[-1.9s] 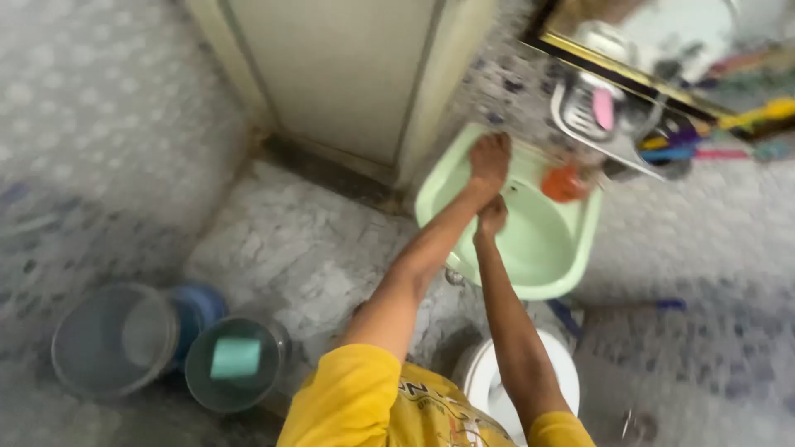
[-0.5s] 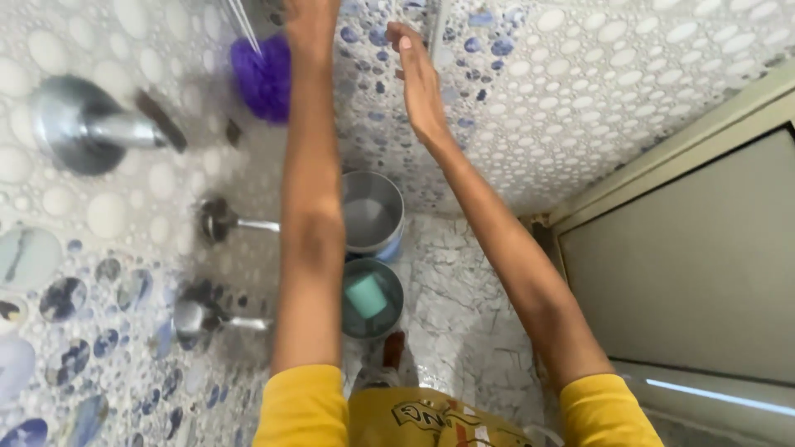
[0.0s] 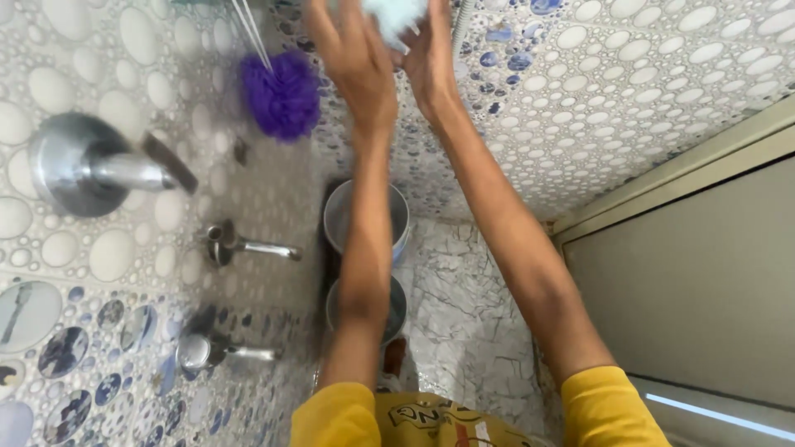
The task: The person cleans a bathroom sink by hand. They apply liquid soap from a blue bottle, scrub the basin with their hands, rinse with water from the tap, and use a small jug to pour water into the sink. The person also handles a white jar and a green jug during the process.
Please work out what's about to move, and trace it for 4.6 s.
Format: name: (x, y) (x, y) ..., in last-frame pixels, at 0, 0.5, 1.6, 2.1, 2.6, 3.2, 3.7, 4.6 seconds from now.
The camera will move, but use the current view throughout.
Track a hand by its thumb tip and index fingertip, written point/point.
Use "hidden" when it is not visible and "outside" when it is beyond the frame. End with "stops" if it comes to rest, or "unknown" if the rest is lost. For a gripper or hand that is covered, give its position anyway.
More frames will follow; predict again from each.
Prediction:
light blue mesh loofah: (395, 17) (562, 134) (791, 349) outside (701, 367) (685, 349) (706, 366) (664, 391)
left hand: (369, 22)/outside (549, 169)/(587, 110) (790, 334)/outside (772, 367)/outside (664, 384)/(697, 379) (645, 367)/(677, 380) (664, 382)/(674, 380) (636, 383)/(650, 388)
right hand: (439, 1)/outside (563, 148)/(575, 111) (719, 352)/(723, 341) (714, 382)/(715, 370) (731, 440)/(736, 431) (706, 428)/(725, 424) (703, 431)/(725, 427) (714, 443)/(726, 440)

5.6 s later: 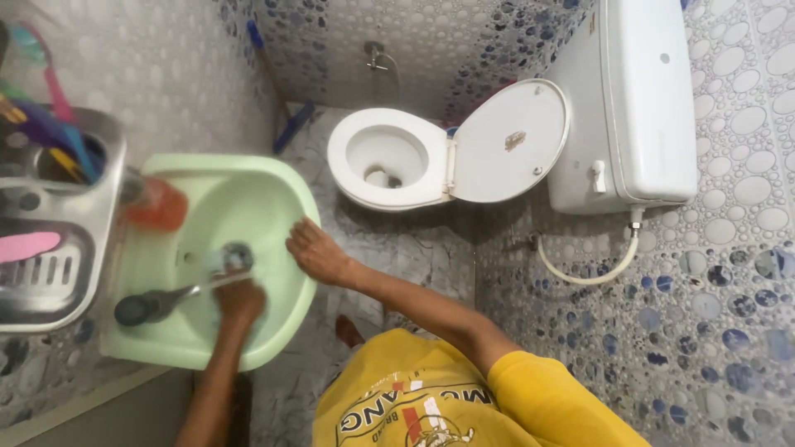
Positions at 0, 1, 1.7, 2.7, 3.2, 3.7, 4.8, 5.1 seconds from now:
light blue mesh loofah: (227, 276) (281, 294) (506, 68) outside outside outside (363, 261) (333, 233)
blue cleaner bottle: hidden hidden hidden hidden hidden hidden (315, 279) (322, 260)
red bottle cap: hidden hidden hidden hidden hidden hidden (266, 240) (279, 270)
left hand: (261, 273)/(248, 255) (274, 280)/(280, 262) (511, 71)/(514, 30) unknown
right hand: (300, 254)/(289, 239) (295, 258)/(279, 241) (500, 57)/(508, 37) outside outside outside (324, 275)/(305, 270) (335, 259)/(319, 243)

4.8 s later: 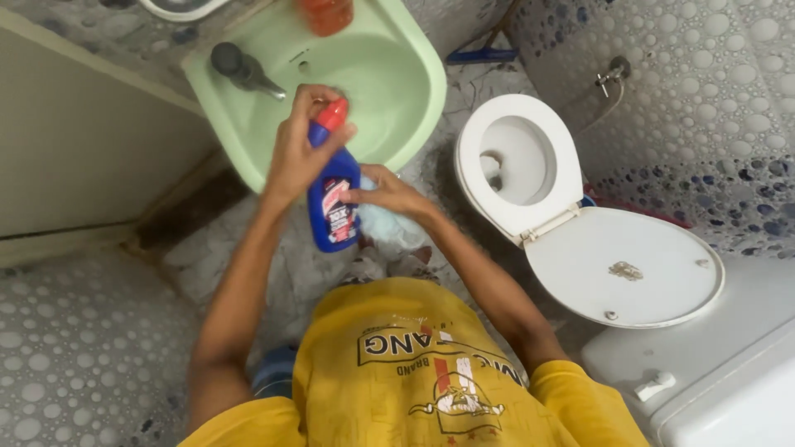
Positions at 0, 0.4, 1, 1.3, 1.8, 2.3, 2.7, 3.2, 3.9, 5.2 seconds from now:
light blue mesh loofah: (385, 221) (388, 172) (409, 191) (403, 186) (392, 176) (391, 193) (355, 177) (365, 185) (365, 195) (324, 226)
blue cleaner bottle: (333, 192) (356, 183) (356, 186) (347, 174) (339, 177) (342, 191) (327, 182) (322, 173) (321, 174) (291, 170)
red bottle cap: (332, 114) (315, 152) (316, 146) (311, 143) (305, 137) (289, 135) (286, 121) (282, 104) (285, 101) hidden
left hand: (345, 124)/(338, 100) (324, 117)/(317, 121) (320, 124)/(324, 114) (315, 97)/(319, 102) (314, 99)/(302, 122) (305, 86)/(299, 115) (293, 69)/(294, 107) (295, 125)/(303, 88) (304, 99)/(291, 59) (309, 161)/(294, 156)
right hand: (343, 196)/(334, 176) (366, 194)/(369, 168) (366, 187)/(369, 164) (358, 180)/(365, 150) (351, 178)/(348, 159) (348, 186)/(337, 170) (331, 180)/(342, 151) (327, 172)/(331, 160) (325, 175)/(334, 164) (308, 170)/(296, 174)

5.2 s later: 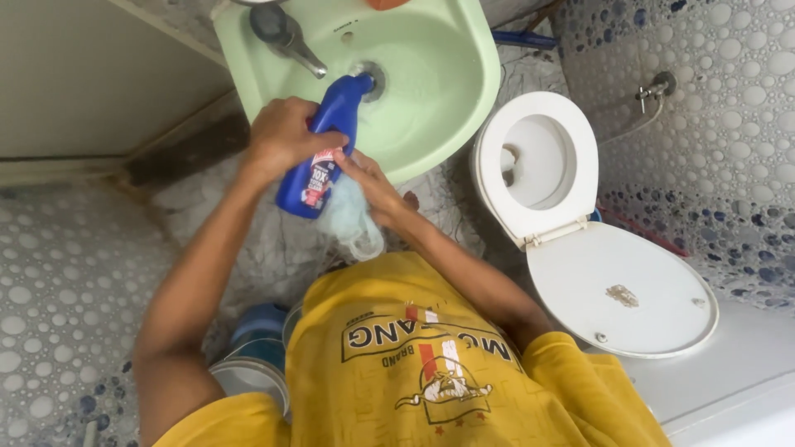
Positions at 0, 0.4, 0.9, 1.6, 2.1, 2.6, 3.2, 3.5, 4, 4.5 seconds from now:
light blue mesh loofah: (347, 211) (342, 211) (343, 241) (404, 213) (412, 143) (391, 152) (430, 124) stops
blue cleaner bottle: (322, 149) (324, 151) (330, 186) (304, 185) (324, 179) (280, 182) (369, 141) (440, 159) (593, 297) outside
red bottle cap: hidden hidden hidden hidden hidden hidden (334, 150) (405, 53) (688, 266) outside
left hand: (344, 143)/(326, 132) (343, 139)/(329, 131) (347, 175)/(336, 163) (324, 180)/(322, 161) (339, 178)/(339, 158) (301, 173)/(288, 154) (359, 138)/(358, 125) (417, 61)/(416, 39) (698, 246)/(702, 248) outside
right hand: (339, 151)/(322, 150) (336, 151)/(318, 157) (341, 184)/(318, 193) (393, 171)/(390, 162) (408, 153)/(418, 118) (339, 151)/(335, 128) (387, 111)/(374, 98) (424, 155)/(444, 114) (604, 282)/(609, 236) outside

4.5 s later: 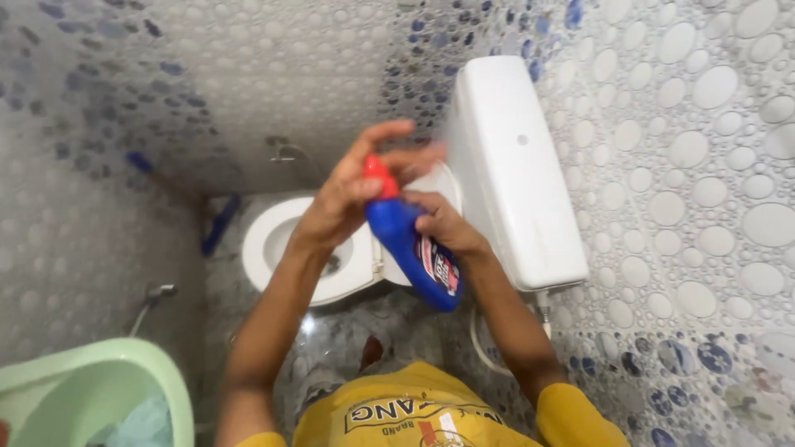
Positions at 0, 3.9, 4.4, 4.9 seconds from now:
right hand: (409, 221)/(386, 199) outside outside outside

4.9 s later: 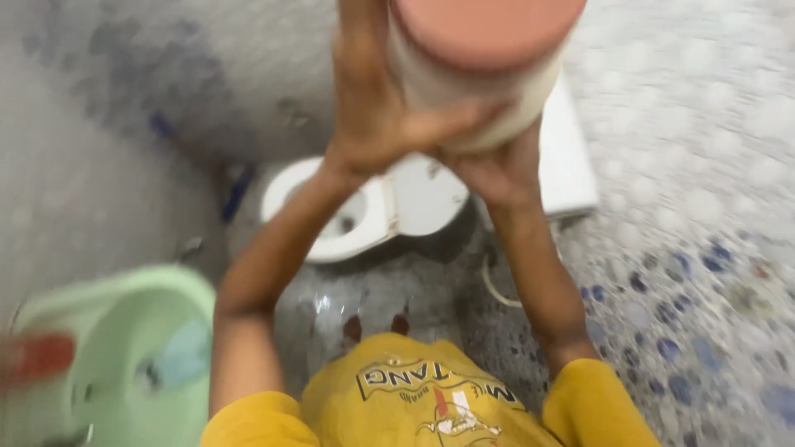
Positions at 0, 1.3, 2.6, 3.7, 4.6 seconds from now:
white plastic jar: (475, 87) (147, 351) (70, 386) (79, 387) (105, 365)
pinkish-brown jar lid: (487, 22) outside outside (68, 445) (71, 442)
left hand: (484, 106)/outside outside outside/(19, 438) outside/(45, 421) outside/(51, 420)
right hand: (494, 80)/(470, 48) (152, 313)/(133, 321) (45, 369)/(58, 329) (48, 371)/(57, 334) (90, 338)/(87, 323)

